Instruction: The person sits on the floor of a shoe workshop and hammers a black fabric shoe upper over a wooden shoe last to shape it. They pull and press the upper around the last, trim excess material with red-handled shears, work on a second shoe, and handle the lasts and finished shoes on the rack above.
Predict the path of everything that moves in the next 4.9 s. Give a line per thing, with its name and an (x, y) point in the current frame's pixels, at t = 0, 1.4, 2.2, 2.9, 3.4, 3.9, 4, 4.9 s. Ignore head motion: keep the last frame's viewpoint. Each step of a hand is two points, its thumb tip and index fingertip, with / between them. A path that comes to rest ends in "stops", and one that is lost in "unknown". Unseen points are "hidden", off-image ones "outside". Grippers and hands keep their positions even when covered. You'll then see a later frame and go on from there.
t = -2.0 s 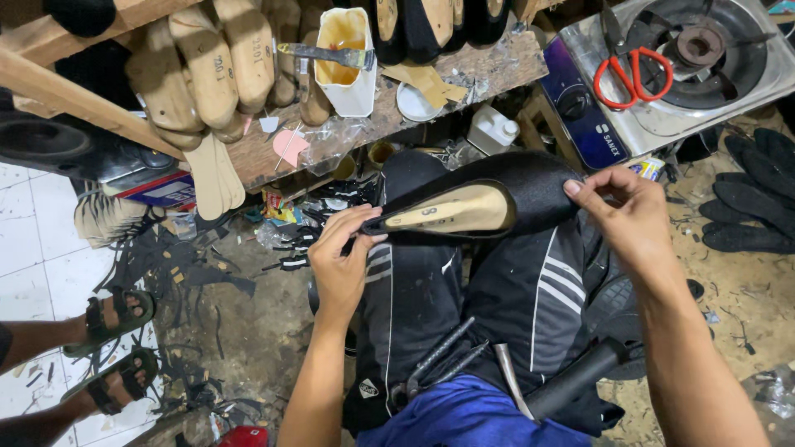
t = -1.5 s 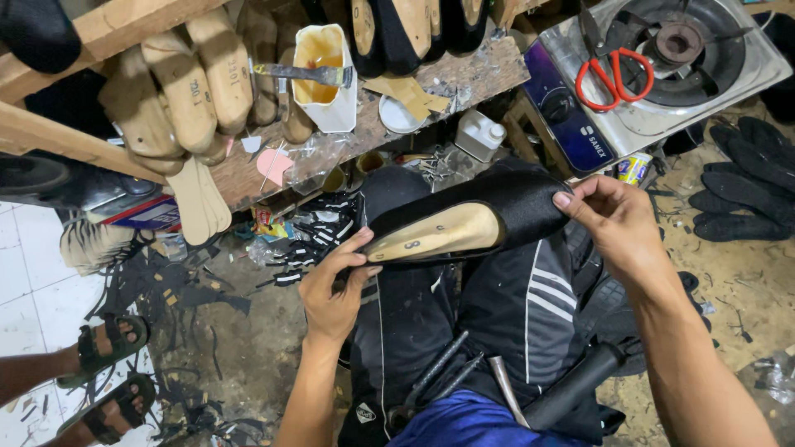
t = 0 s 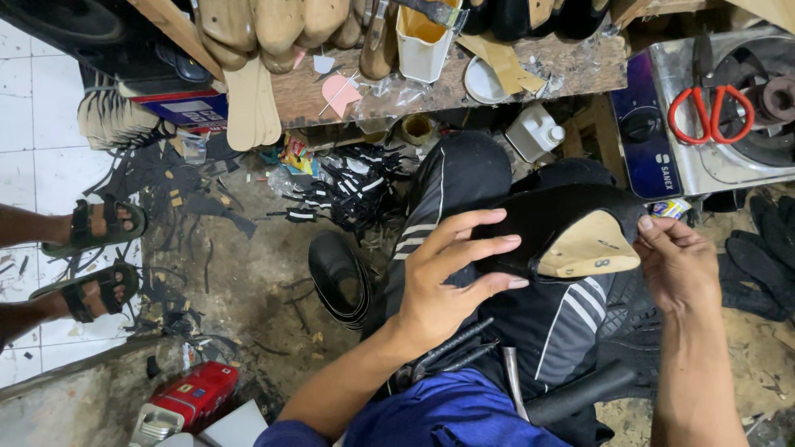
black fabric shoe upper: (553, 223) (534, 224) (509, 242) (505, 242) (515, 179) (512, 137) (512, 137) (545, 199)
wooden shoe last: (581, 245) (531, 212) (588, 271) (591, 269) (593, 217) (567, 162) (568, 160) (726, 283)
metal lasting pliers: (450, 351) (450, 351) (450, 351) (450, 351) (435, 344) (487, 318) (524, 319) (626, 261)
left hand: (516, 286)/(511, 239) (559, 278)/(588, 237) (513, 224)/(514, 188) (513, 229)/(511, 205) (513, 165)/(508, 120) (508, 120)/(499, 69) (509, 119)/(499, 66) (542, 206)/(573, 166)
right hand: (647, 222)/(646, 221) (617, 240)/(614, 248) (521, 238)/(535, 199) (517, 240)/(531, 200) (443, 344)/(442, 318) (472, 333)/(467, 315) (505, 340)/(482, 320) (583, 281)/(576, 254)

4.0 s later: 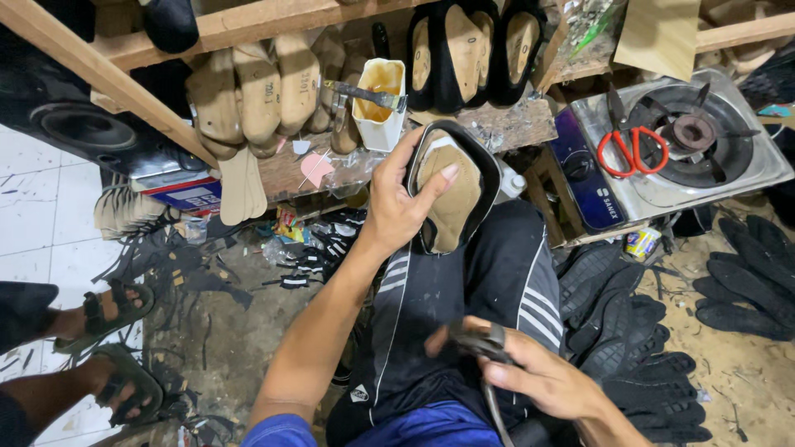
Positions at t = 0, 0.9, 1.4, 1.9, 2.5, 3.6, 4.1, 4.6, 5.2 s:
black fabric shoe upper: (457, 186) (489, 234) (485, 232) (465, 179) (472, 192) (470, 185) (464, 198) (466, 205) (472, 292)
wooden shoe last: (450, 192) (458, 221) (458, 215) (452, 207) (464, 220) (460, 215) (454, 223) (462, 220) (470, 297)
metal lasting pliers: (484, 345) (544, 274) (585, 268) (477, 201) (497, 222) (479, 216) (472, 231) (516, 279) (524, 260)
left hand: (452, 172)/(436, 132) (490, 241)/(503, 203) (497, 237)/(516, 198) (461, 184)/(468, 142) (470, 196)/(474, 160) (466, 198)/(467, 148) (449, 196)/(477, 173) (445, 190)/(453, 123) (475, 260)/(478, 220)
right hand: (481, 374)/(459, 357) (535, 304)/(530, 281) (543, 272)/(574, 273) (463, 222)/(479, 207) (486, 253)/(495, 231) (475, 251)/(496, 237) (467, 255)/(485, 242) (503, 305)/(507, 296) (523, 284)/(523, 283)

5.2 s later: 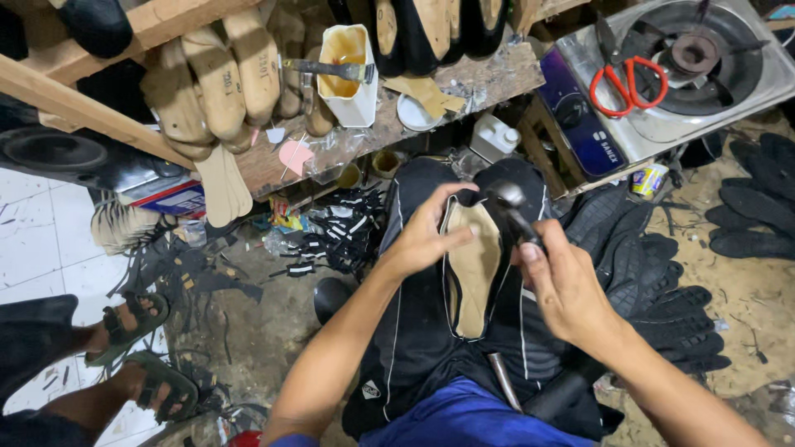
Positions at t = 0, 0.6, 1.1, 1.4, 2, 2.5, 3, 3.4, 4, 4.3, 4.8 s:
black fabric shoe upper: (475, 258) (481, 266) (475, 268) (480, 251) (456, 180) (447, 176) (434, 184) (437, 184) (437, 190) (434, 191) (449, 263)
wooden shoe last: (473, 263) (478, 271) (471, 271) (474, 256) (472, 191) (449, 169) (444, 183) (439, 180) (440, 187) (446, 205) (468, 315)
metal lasting pliers: (519, 223) (504, 214) (472, 393) (468, 427) stops
left hand: (474, 226)/(471, 184) (478, 235)/(481, 195) (475, 246)/(467, 213) (453, 215)/(439, 176) (446, 180)/(450, 159) (419, 160)/(432, 146) (416, 179)/(418, 160) (408, 176)/(418, 160) (412, 179)/(424, 164) (421, 197)/(423, 173) (456, 316)/(441, 256)
right hand: (524, 245)/(525, 243) (524, 253)/(525, 234) (510, 351)/(504, 338) (551, 279)/(535, 258) (547, 269)/(542, 212) (498, 265)/(517, 225) (486, 251)/(514, 245) (478, 262)/(506, 227) (471, 261)/(497, 240) (495, 276)/(512, 245) (519, 357)/(546, 275)

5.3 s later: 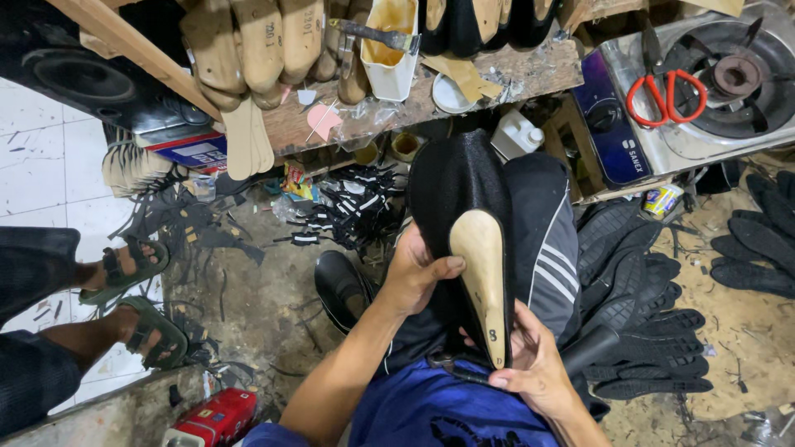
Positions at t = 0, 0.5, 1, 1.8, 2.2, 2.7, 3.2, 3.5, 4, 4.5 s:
black fabric shoe upper: (465, 223) (465, 235) (482, 297) (488, 314) (483, 310) (488, 307) (481, 149) (478, 170) stops
wooden shoe last: (478, 267) (481, 282) (484, 350) (483, 368) (480, 365) (488, 358) (481, 146) (479, 167) (481, 179) (476, 182)
metal lasting pliers: (462, 369) (462, 369) hidden hidden hidden hidden (449, 364) (449, 359) (541, 248) (548, 188)
left hand: (460, 262)/(451, 211) (463, 281)/(457, 229) (464, 337)/(462, 273) (445, 283)/(428, 299) (446, 285)/(442, 287) (455, 271)/(513, 280) (518, 177)/(497, 166) (521, 182)/(512, 158) (504, 173)/(509, 134) (497, 180)/(512, 139)
right hand: (490, 381)/(487, 296) (514, 404)/(494, 303) (538, 288)/(539, 291) (544, 300)/(550, 299) (534, 298)/(536, 295) (513, 280)/(498, 263) (447, 361)/(450, 347) (442, 377)/(449, 356) (508, 258)/(512, 251) (516, 210)/(535, 207)

